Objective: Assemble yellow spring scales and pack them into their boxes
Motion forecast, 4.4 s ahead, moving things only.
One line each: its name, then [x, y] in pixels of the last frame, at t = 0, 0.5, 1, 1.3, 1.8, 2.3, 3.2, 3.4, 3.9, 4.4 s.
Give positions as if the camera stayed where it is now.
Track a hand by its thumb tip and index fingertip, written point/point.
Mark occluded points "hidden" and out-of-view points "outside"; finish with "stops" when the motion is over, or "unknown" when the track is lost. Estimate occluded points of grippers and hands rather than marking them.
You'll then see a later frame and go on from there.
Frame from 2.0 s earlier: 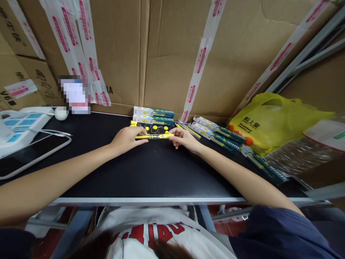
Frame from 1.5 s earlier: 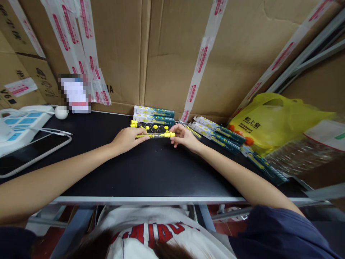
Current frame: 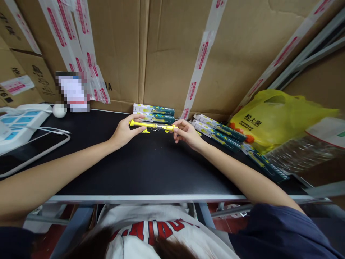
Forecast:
left hand: [146, 128]/[144, 117] [143, 124]/[138, 125] stops

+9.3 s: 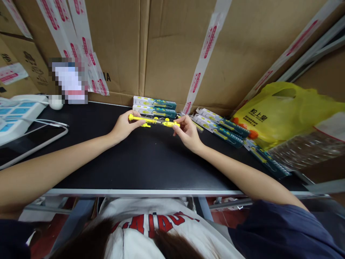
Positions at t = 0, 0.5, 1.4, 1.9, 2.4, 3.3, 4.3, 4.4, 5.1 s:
yellow spring scale: [154, 122] [154, 121] [157, 115] [154, 119] stops
left hand: [145, 121]/[139, 118] [145, 121]/[139, 118] [141, 113]/[139, 106] [141, 114]/[138, 106] [143, 116]/[138, 112] [143, 118]/[137, 113] [143, 118]/[139, 116] stops

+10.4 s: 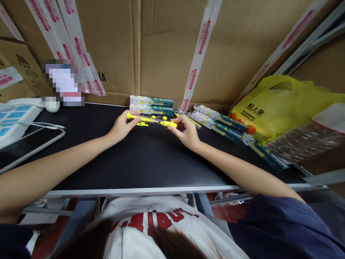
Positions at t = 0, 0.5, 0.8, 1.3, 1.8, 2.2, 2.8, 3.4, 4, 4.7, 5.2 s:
yellow spring scale: [151, 121] [151, 120] [151, 121] [151, 122] [154, 121] [160, 122] [161, 122] [159, 117] [152, 115] [150, 116] [151, 117]
left hand: [140, 118]/[138, 116] [140, 118]/[138, 116] [140, 119]/[138, 116] [140, 119]/[139, 117] [141, 121]/[138, 119] [146, 131]/[144, 127] [145, 134]/[144, 129] [141, 123]/[140, 119] [137, 114]/[136, 101] [136, 112]/[133, 99] [136, 113]/[136, 103]
right hand: [168, 128]/[173, 124] [168, 128]/[172, 124] [168, 129]/[172, 126] [166, 132]/[170, 127] [169, 126]/[173, 122] [175, 119]/[176, 115] [175, 119]/[176, 113] [178, 115]/[178, 112] [170, 124]/[174, 118] [168, 127]/[173, 122] [168, 127]/[172, 123]

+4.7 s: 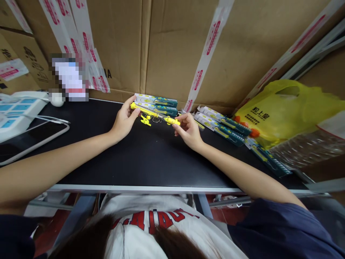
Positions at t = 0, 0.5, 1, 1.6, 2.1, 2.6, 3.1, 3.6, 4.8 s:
yellow spring scale: [155, 114] [156, 116] [156, 117] [156, 117] [156, 117] [156, 118] [162, 117] [164, 119] [161, 116]
left hand: [141, 109]/[138, 97] [141, 111]/[141, 101] [140, 112]/[141, 107] [141, 112]/[142, 107] [142, 113]/[142, 108] [143, 113]/[143, 109] [147, 120]/[146, 119] [149, 126]/[149, 124] [147, 115]/[145, 121]
right hand: [173, 126]/[177, 122] [172, 126]/[176, 122] [172, 127]/[176, 123] [173, 126]/[176, 123] [173, 127]/[176, 123] [172, 129]/[175, 125] [179, 120]/[182, 114] [181, 119]/[183, 113] [185, 112]/[179, 114]

